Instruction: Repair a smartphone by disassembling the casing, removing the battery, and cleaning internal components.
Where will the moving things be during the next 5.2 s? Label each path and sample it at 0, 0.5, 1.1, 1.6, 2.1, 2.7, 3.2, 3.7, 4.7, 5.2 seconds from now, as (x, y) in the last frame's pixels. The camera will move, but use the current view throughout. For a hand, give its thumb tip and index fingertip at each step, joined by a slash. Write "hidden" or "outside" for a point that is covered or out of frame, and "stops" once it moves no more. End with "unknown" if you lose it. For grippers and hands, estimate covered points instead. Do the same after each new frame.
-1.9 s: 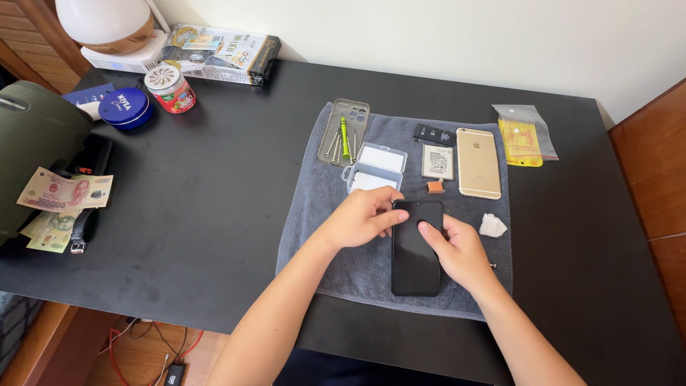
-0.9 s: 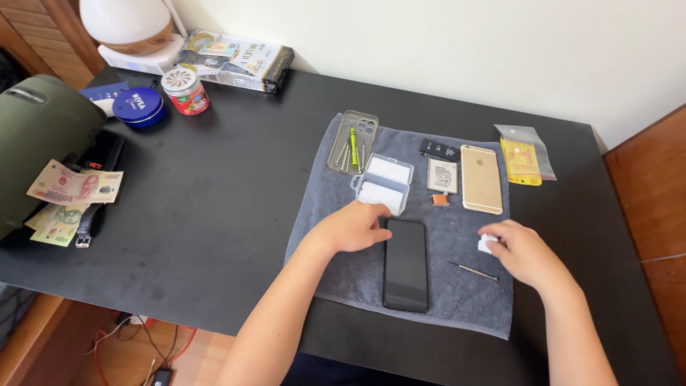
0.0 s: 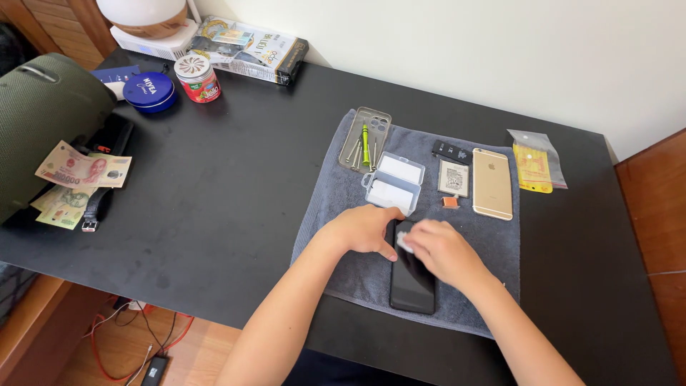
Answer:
black smartphone: (413, 267) (414, 267) (413, 261) (413, 266) (413, 267) (413, 266) (413, 266) (414, 266) (449, 253) (447, 254)
crumpled white wipe: (404, 241) (407, 230) (394, 289) (420, 273) (409, 226) (462, 250) (486, 241) stops
left hand: (394, 260)/(400, 218) (395, 260)/(400, 220) (384, 259)/(402, 216) (399, 265)/(398, 215) (398, 266)/(397, 217) (397, 268)/(397, 216) (394, 272)/(396, 217) (404, 240)/(392, 216) (433, 254)/(421, 259) (433, 240)/(417, 260)
right hand: (408, 244)/(409, 247) (408, 234)/(409, 234) (393, 296)/(399, 300) (422, 276)/(423, 280) (412, 228)/(412, 231) (465, 252)/(465, 255) (492, 237)/(493, 228) (436, 261)/(440, 234) (471, 254)/(471, 245) (473, 251)/(470, 240)

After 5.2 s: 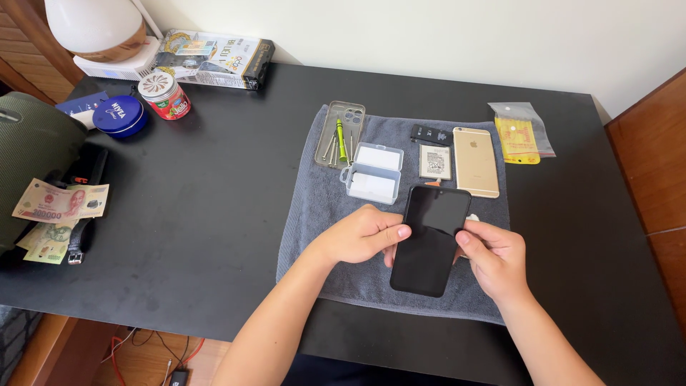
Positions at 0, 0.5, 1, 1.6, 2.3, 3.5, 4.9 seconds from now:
black smartphone: (430, 241) (432, 255) (444, 276) (403, 235) (391, 246) stops
left hand: (410, 230)/(397, 253) (418, 249)/(411, 257) (422, 247)/(428, 223) (381, 196)/(379, 198) (359, 238)/(351, 226) (358, 230)/(341, 227) (333, 192)/(328, 196)
right hand: (458, 235)/(454, 224) (444, 226)/(436, 216) (422, 247)/(412, 256) (429, 253)/(429, 224) (421, 278)/(414, 228) (418, 275)/(413, 227) (490, 221)/(491, 215)

